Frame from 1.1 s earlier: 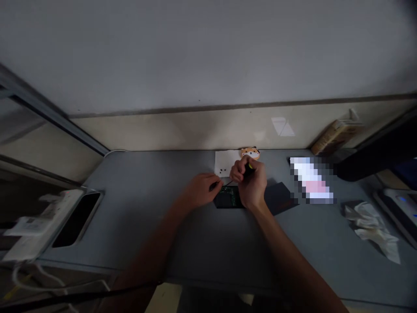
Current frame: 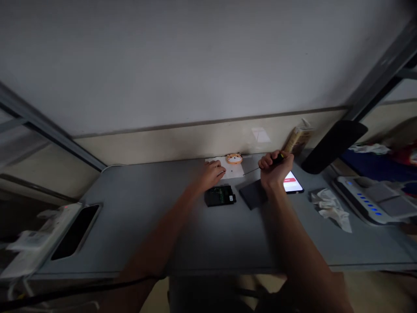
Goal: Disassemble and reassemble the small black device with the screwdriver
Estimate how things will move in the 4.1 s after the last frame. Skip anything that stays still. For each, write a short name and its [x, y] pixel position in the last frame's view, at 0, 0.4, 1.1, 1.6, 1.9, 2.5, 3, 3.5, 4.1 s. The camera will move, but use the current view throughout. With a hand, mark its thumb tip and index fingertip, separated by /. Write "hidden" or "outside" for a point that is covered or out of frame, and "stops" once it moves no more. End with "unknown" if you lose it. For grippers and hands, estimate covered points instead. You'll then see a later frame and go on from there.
black and yellow screwdriver: [271, 163] [306, 170] [271, 207] [273, 206] [269, 208] [257, 178] [255, 183] [253, 186] [256, 188]
green circuit board: [224, 195] [226, 192] [227, 191] [237, 221] stops
dark flat device cover: [253, 194] [253, 194] [253, 194] [253, 194] [247, 190] [241, 190] stops
left hand: [224, 172]/[225, 175] [227, 193]/[228, 179] [230, 202]/[231, 185] [224, 204]/[226, 195] [211, 194]/[209, 196] [214, 203]/[205, 198] [214, 201]/[207, 196] [204, 187]/[207, 181] [205, 189]/[207, 180]
right hand: [281, 147]/[277, 160] [312, 154]/[299, 173] [258, 207]/[250, 202] [255, 208]/[250, 203] [254, 212]/[244, 204] [244, 182]/[237, 182] [245, 184]/[239, 186] [245, 185]/[239, 187] [247, 188]/[239, 189]

